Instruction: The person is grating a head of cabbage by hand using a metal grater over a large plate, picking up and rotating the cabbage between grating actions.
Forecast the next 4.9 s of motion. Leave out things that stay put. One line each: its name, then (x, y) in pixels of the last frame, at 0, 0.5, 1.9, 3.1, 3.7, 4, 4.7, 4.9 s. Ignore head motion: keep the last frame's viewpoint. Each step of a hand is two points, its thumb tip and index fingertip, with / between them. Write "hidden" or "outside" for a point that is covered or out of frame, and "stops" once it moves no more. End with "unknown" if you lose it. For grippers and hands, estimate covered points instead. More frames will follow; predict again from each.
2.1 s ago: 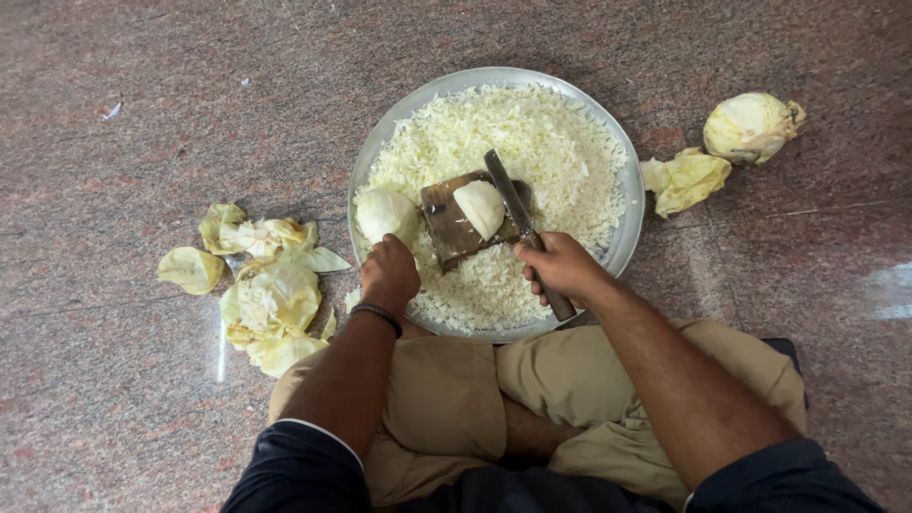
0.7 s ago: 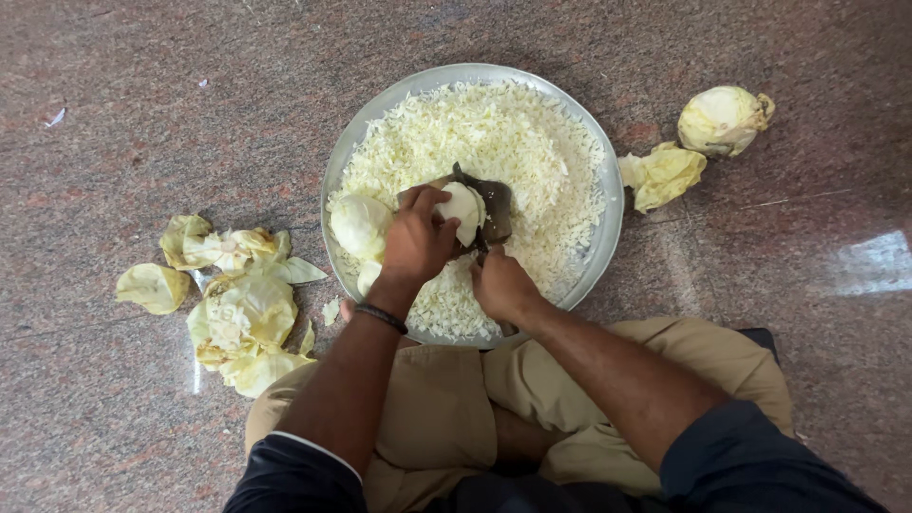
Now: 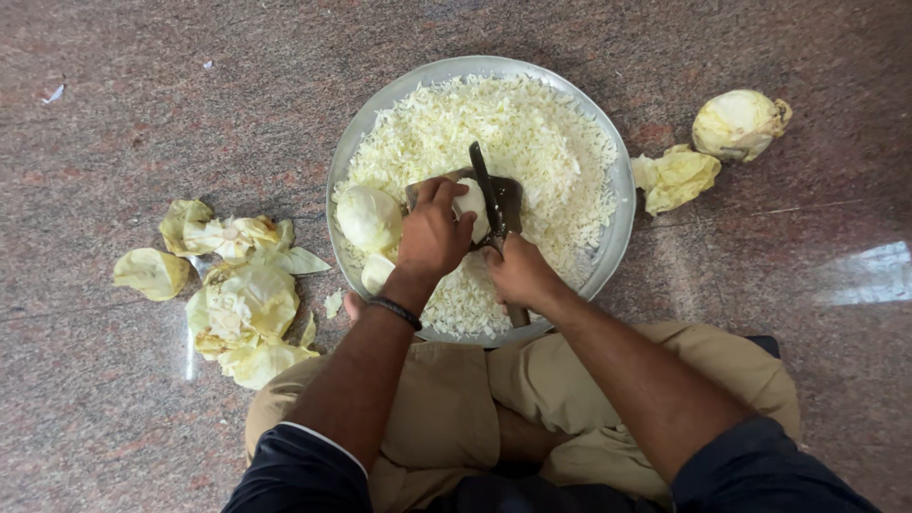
long kitchen knife with wooden handle: (496, 228) (485, 233) (484, 240) (485, 234) (485, 233) (485, 245) (532, 188) (532, 190)
left hand: (471, 217)/(463, 190) (462, 218)/(455, 192) (463, 217)/(451, 192) (457, 208)/(447, 189) (461, 211)/(448, 190) (459, 211)/(447, 189) (456, 216)/(487, 184) (444, 208)/(491, 182)
right hand: (485, 251)/(496, 261) (478, 263)/(495, 256) (479, 261)/(499, 250) (482, 265)/(501, 256) (487, 267)/(510, 256) (491, 276)/(509, 257) (523, 219)/(542, 225) (520, 212)/(542, 215)

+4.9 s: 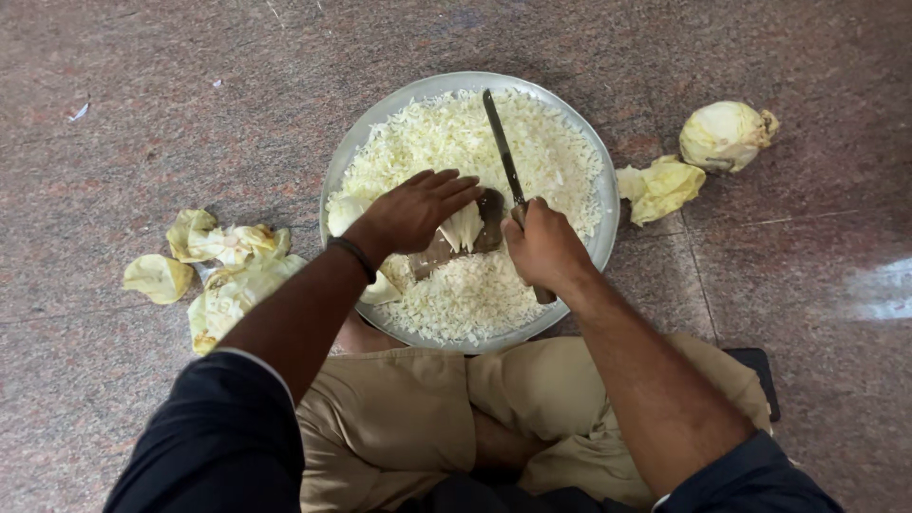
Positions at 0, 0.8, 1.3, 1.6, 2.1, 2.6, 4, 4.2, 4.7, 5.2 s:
long kitchen knife with wooden handle: (517, 197) (489, 235) (481, 233) (479, 236) (477, 232) (476, 232) (480, 228) (472, 239) (472, 238) (479, 232)
left hand: (432, 215)/(478, 189) (457, 231)/(449, 189) (445, 217)/(439, 198) (451, 217)/(443, 199) (451, 219)/(440, 198) (452, 220)/(437, 196) (432, 223)/(433, 206) (433, 225)/(430, 208) (437, 225)/(430, 218) (447, 234)/(431, 208)
right hand: (505, 219)/(528, 222) (495, 267)/(514, 259) (493, 279)/(507, 259) (483, 272)/(498, 255) (482, 271)/(498, 240) (481, 274)/(493, 245) (484, 263)/(506, 246) (485, 280)/(500, 262) (487, 275)/(511, 215) (490, 270)/(509, 233)

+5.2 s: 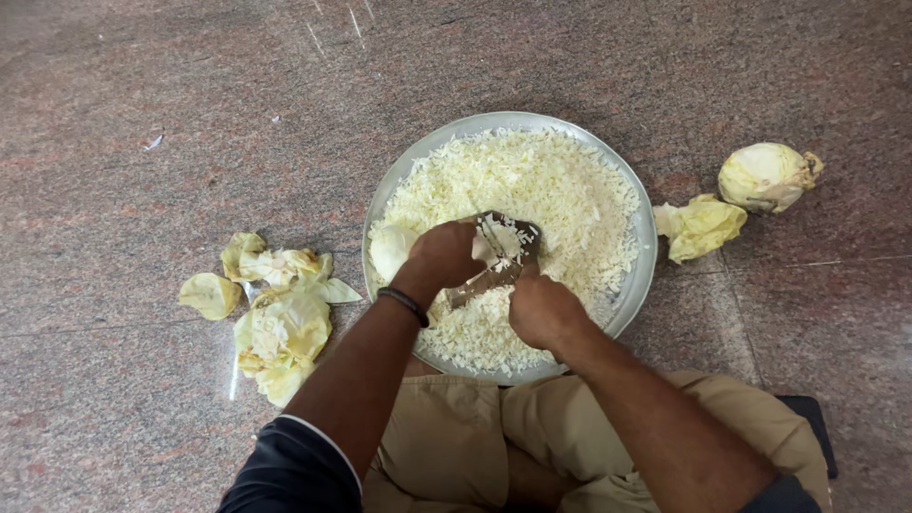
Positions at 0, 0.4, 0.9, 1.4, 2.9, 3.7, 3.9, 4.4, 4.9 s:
long kitchen knife with wooden handle: (512, 268) (502, 280) (500, 282) (499, 279) (487, 286) (492, 269) (491, 279) (490, 275) (491, 268)
white cabbage wedge: (487, 245) (477, 254) (475, 259) (473, 257) (468, 259) (462, 249) (463, 254) stops
left hand: (481, 269)/(466, 243) (471, 264)/(453, 247) (470, 268)/(451, 252) (467, 267)/(450, 250) (465, 265)/(448, 249) (467, 267)/(447, 232) (462, 261)/(451, 243) stops
right hand: (522, 306)/(542, 270) (518, 315)/(534, 277) (511, 312)/(534, 279) (513, 311)/(535, 267) (496, 317)/(511, 296) (504, 303)/(524, 285) (509, 312)/(524, 294) (508, 308)/(525, 290) (500, 302)/(522, 294)

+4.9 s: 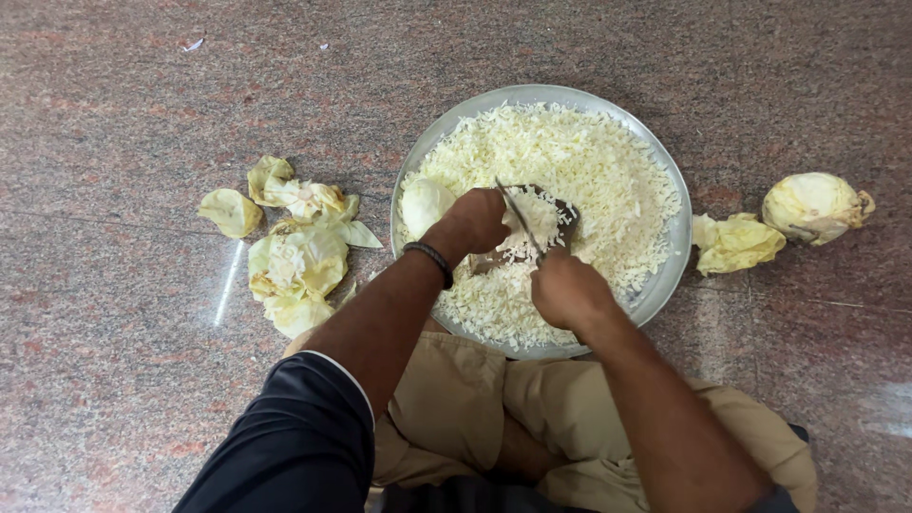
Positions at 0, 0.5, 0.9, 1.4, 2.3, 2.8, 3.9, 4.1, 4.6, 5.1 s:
long kitchen knife with wooden handle: (534, 245) (528, 247) (523, 257) (529, 253) (522, 252) (526, 256) (521, 260) (523, 254) (517, 265) (533, 241)
right hand: (538, 280)/(559, 277) (535, 278)/(550, 267) (535, 286)/(545, 273) (533, 288)/(552, 282) (531, 291)/(547, 279) (538, 289)/(555, 277) (523, 286)/(541, 274) (529, 284)/(548, 273) (513, 288)/(536, 282) (522, 265)/(530, 276)

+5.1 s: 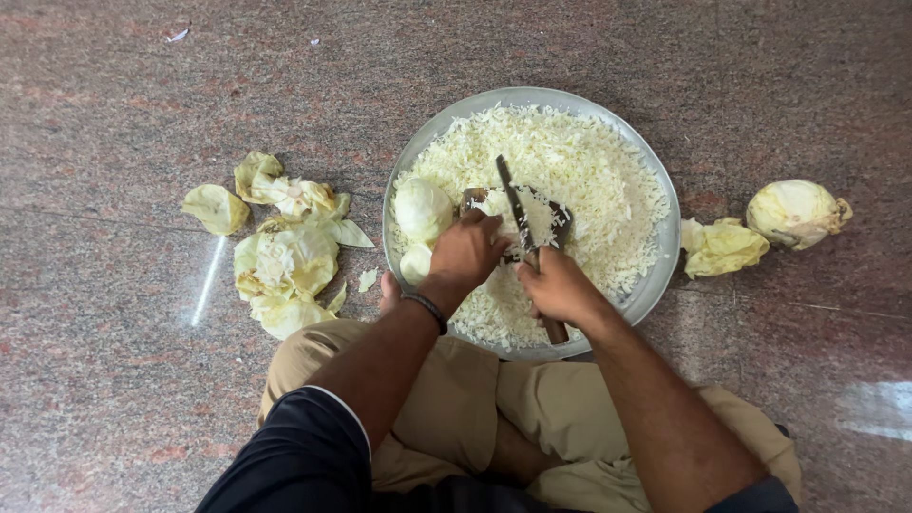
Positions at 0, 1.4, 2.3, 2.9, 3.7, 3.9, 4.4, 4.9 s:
long kitchen knife with wooden handle: (529, 245) (524, 254) (524, 256) (523, 260) (539, 257) (534, 258) (534, 259) (525, 264)
left hand: (508, 242)/(498, 225) (507, 242)/(489, 229) (513, 243)/(489, 226) (508, 246)/(497, 223) (506, 263)/(484, 199) (502, 260)/(495, 196) (498, 248)/(484, 210) (504, 246)/(487, 229)
right hand: (518, 268)/(525, 279) (538, 291)/(548, 278) (532, 290)/(543, 283) (523, 283)/(538, 283) (539, 283)/(560, 275) (536, 286)/(557, 279) (538, 290)/(557, 282) (536, 290)/(548, 284)

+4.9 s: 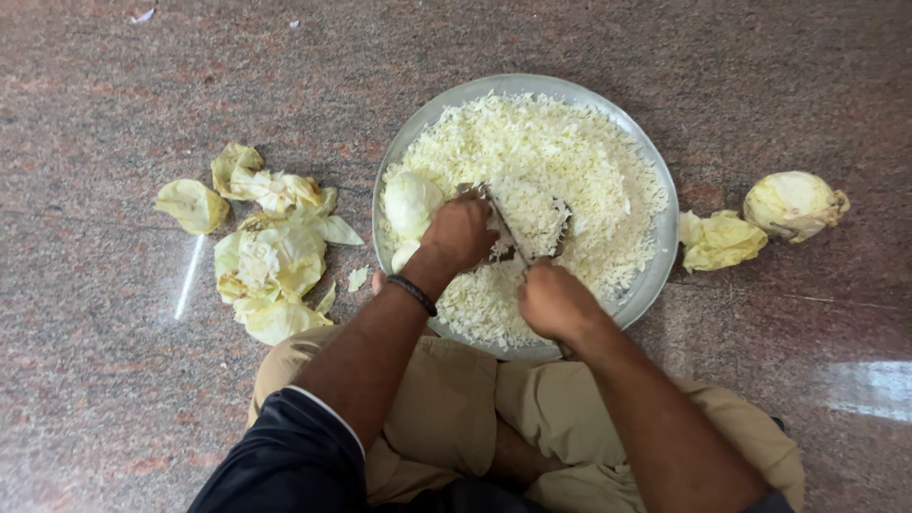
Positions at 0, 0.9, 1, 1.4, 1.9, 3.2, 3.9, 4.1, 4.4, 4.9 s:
long kitchen knife with wooden handle: (520, 256) (508, 256) (515, 252) (512, 260) (523, 241) (505, 257) (518, 260) (521, 259) (515, 271) (541, 252)
left hand: (498, 237)/(480, 220) (496, 232)/(479, 223) (496, 232)/(481, 225) (494, 229)/(479, 223) (499, 232)/(486, 223) (473, 230)/(468, 226) (491, 216)/(485, 217) (481, 220)/(482, 218) (480, 231)/(469, 222) (480, 215)/(495, 192)
right hand: (531, 284)/(543, 276) (507, 277)/(526, 276) (517, 279)/(532, 282) (511, 290)/(530, 280) (514, 263)/(523, 273) (509, 286)/(527, 276) (524, 284)/(540, 278) (525, 285)/(541, 286) (526, 298)/(542, 296) (538, 276)/(558, 277)

